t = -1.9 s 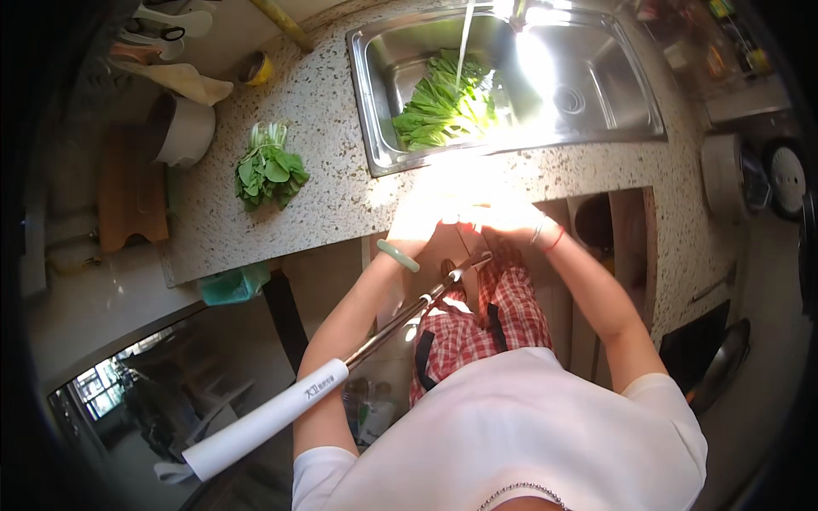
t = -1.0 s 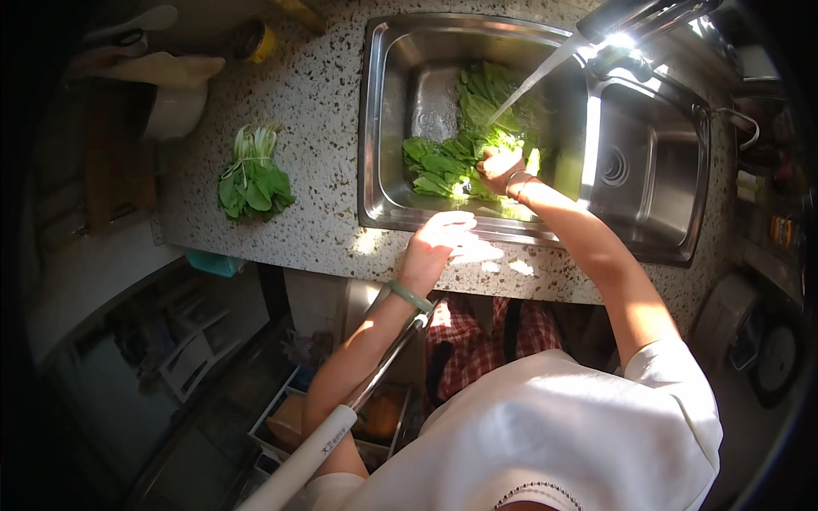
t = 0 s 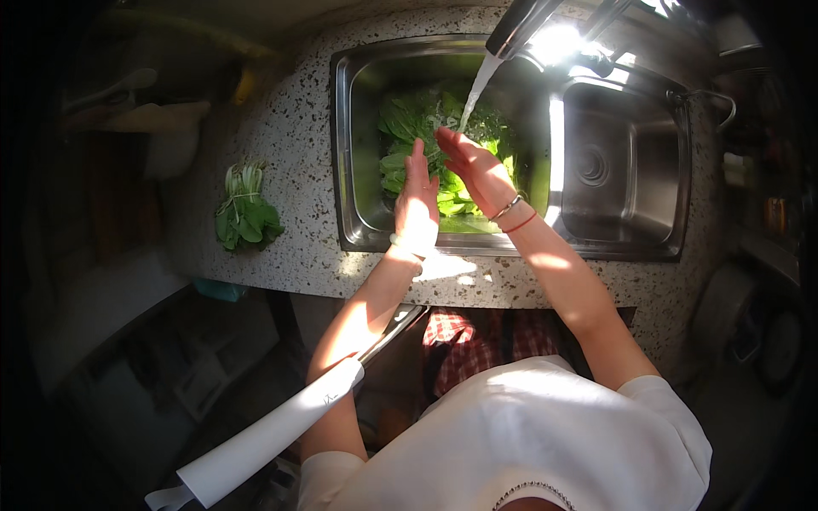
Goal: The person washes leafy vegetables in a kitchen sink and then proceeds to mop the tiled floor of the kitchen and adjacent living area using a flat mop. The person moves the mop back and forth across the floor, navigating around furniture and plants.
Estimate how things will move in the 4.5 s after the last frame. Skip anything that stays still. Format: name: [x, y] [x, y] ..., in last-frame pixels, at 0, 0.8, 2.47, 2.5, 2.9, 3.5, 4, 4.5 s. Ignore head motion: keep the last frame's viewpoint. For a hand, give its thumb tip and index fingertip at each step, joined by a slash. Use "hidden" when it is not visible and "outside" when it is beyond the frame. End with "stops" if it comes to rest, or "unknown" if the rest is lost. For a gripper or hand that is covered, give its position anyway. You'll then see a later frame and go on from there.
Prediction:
flat mop with steel pole and white grip: [387, 336] [387, 336] [367, 343] [375, 347] [393, 458] [392, 424] [317, 422] [293, 429]
chrome faucet handle: [598, 63] [620, 59] hidden hidden hidden hidden hidden hidden
left hand: [404, 160]/[421, 143] [458, 155]/[421, 138] [343, 338]/[347, 314] [345, 367]/[348, 346] [376, 485]/[372, 472] [373, 448]/[369, 450] [301, 443]/[298, 446] [275, 451]/[277, 453]
right hand: [459, 138]/[441, 131] [611, 56]/[627, 50] [398, 319]/[403, 316] [402, 320]/[406, 319] [417, 366]/[424, 366] [432, 351]/[435, 350] [354, 372]/[354, 370] [327, 390]/[329, 387]

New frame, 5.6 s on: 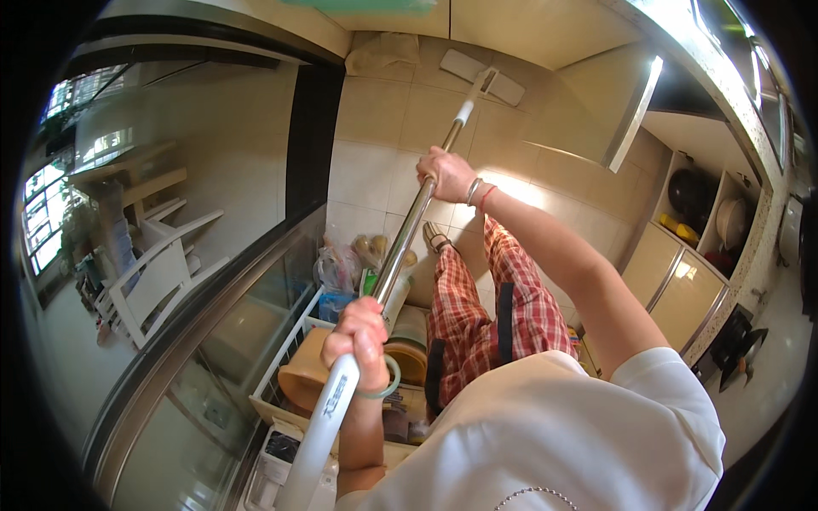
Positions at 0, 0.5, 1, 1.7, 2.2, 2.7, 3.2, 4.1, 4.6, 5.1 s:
flat mop with steel pole and white grip: [409, 227] [346, 325] [318, 235] [310, 228] [229, 239] [253, 219] [214, 232] [230, 205] [218, 225] [279, 194]
left hand: [361, 336]/[362, 351] [294, 434]/[300, 439] [262, 356]/[272, 364] [237, 343]/[234, 351] [149, 319]/[157, 333] [159, 293]/[169, 306] [136, 311]/[143, 317] [137, 276]/[142, 287] [129, 302]/[135, 318] [172, 270]/[179, 283]
right hand: [425, 183]/[423, 181] [374, 274]/[373, 267] [354, 185]/[355, 183] [352, 177]/[356, 174] [280, 205]/[277, 203] [310, 189]/[310, 187] [265, 201]/[263, 203] [288, 180]/[286, 178] [270, 198]/[269, 198] [343, 163]/[348, 163]

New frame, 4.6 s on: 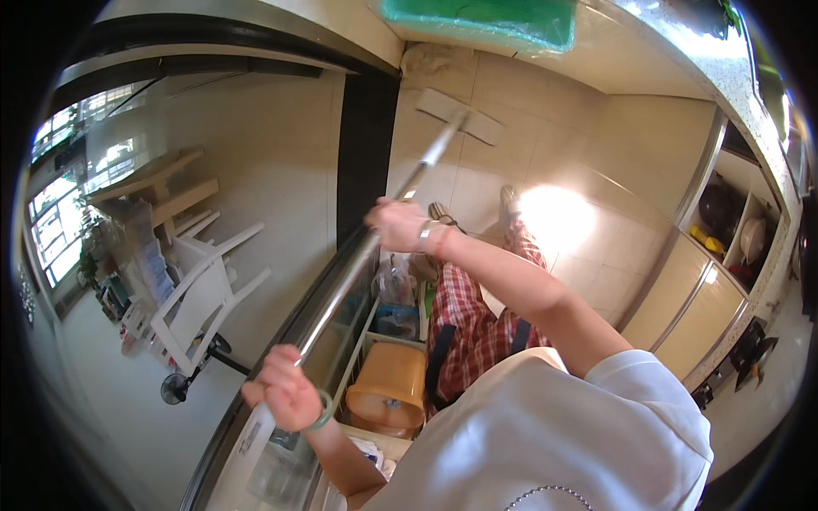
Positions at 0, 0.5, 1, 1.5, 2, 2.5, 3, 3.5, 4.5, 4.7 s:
flat mop with steel pole and white grip: [350, 273] [432, 247] [436, 222] [405, 305] [486, 256] [408, 299] [452, 319] [567, 288] [539, 297] [564, 295]
left hand: [272, 380]/[278, 393] [360, 353]/[360, 360] [381, 320]/[382, 330] [334, 401]/[344, 415] [453, 364]/[439, 372] [359, 409]/[351, 421] [428, 443]/[409, 452] [556, 346]/[557, 350] [523, 378]/[514, 383] [562, 367]/[554, 362]
right hand: [384, 233]/[380, 232] [463, 201]/[466, 200] [462, 176]/[462, 175] [436, 259]/[435, 254] [500, 207]/[500, 205] [422, 254]/[421, 250] [458, 270]/[455, 264] [563, 252]/[566, 259] [534, 261]/[538, 260] [557, 258]/[562, 260]

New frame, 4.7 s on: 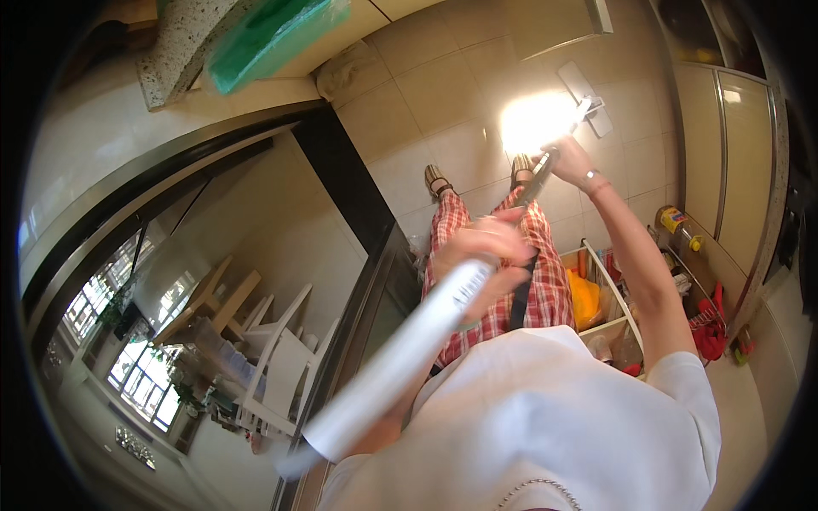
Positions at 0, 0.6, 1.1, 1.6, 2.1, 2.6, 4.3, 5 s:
flat mop with steel pole and white grip: [534, 185] [302, 290] [558, 186] [503, 222] [354, 268] [604, 216] [549, 331] [385, 253]
left hand: [510, 263]/[491, 260] [215, 429]/[234, 428] [547, 252]/[527, 258] [467, 333]/[445, 333] [248, 422]/[256, 426] [615, 265]/[601, 270] [573, 400]/[562, 396] [282, 454]/[244, 440]
right hand: [538, 157]/[545, 156] [332, 247]/[333, 244] [559, 157]/[558, 157] [505, 180]/[507, 183] [375, 226]/[374, 225] [594, 188]/[592, 189] [535, 285]/[534, 292] [393, 191]/[396, 197]

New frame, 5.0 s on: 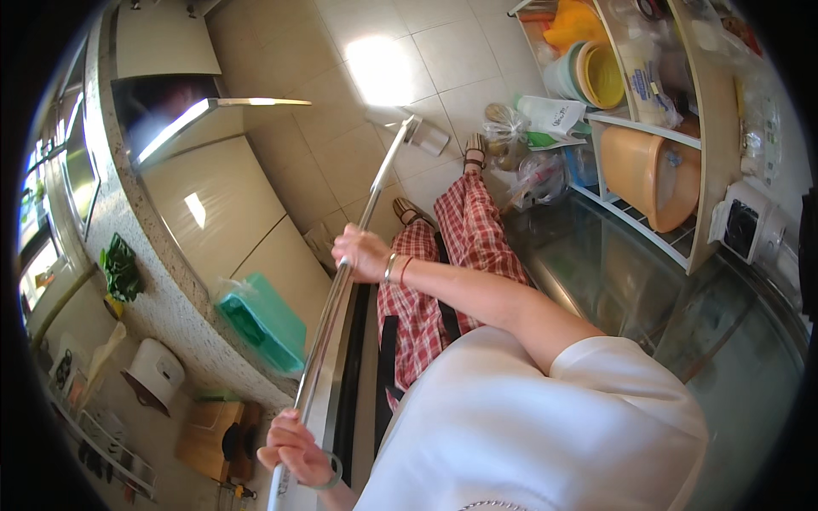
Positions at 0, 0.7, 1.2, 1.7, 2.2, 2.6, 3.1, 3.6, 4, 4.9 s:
flat mop with steel pole and white grip: [331, 307] [440, 189] [462, 178] [501, 152] [388, 245] [436, 176] [504, 147] [437, 196] [341, 334] [396, 229]
left hand: [284, 442]/[294, 449] [370, 316]/[380, 335] [400, 295]/[406, 317] [473, 225]/[468, 249] [333, 398]/[346, 407] [378, 310]/[397, 321] [469, 227]/[467, 251] [402, 325]/[395, 334] [306, 460]/[313, 467] [364, 339]/[366, 347]
right hand: [345, 258]/[348, 257] [447, 168]/[447, 167] [460, 154]/[461, 154] [493, 129]/[498, 130] [395, 212]/[399, 210] [437, 145]/[437, 146] [493, 124]/[499, 124] [437, 156]/[444, 161] [353, 283]/[356, 284] [405, 168]/[409, 169]

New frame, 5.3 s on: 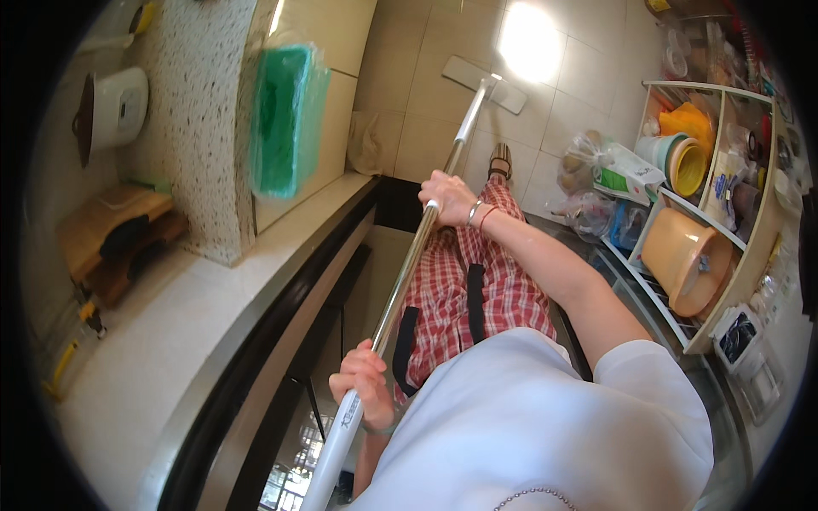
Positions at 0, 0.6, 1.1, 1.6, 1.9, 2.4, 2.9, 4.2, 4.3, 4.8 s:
flat mop with steel pole and white grip: [414, 255] [382, 368] [472, 281] [418, 374] [400, 426] [412, 393] [409, 373] [404, 426] [403, 438] [409, 390]
left hand: [364, 376]/[365, 382] [343, 454]/[349, 456] [441, 368]/[440, 371] [397, 453]/[396, 452] [385, 493]/[391, 492] [397, 465]/[400, 463] [400, 445]/[400, 446] [395, 488]/[399, 488] [394, 497]/[399, 498] [398, 460]/[397, 461]
right hand: [429, 208]/[433, 207] [403, 325]/[400, 322] [485, 219]/[485, 216] [425, 324]/[427, 322] [406, 391]/[405, 389] [425, 342]/[422, 340] [422, 316]/[418, 315] [415, 384]/[409, 382] [412, 401]/[407, 399] [422, 338]/[418, 337]

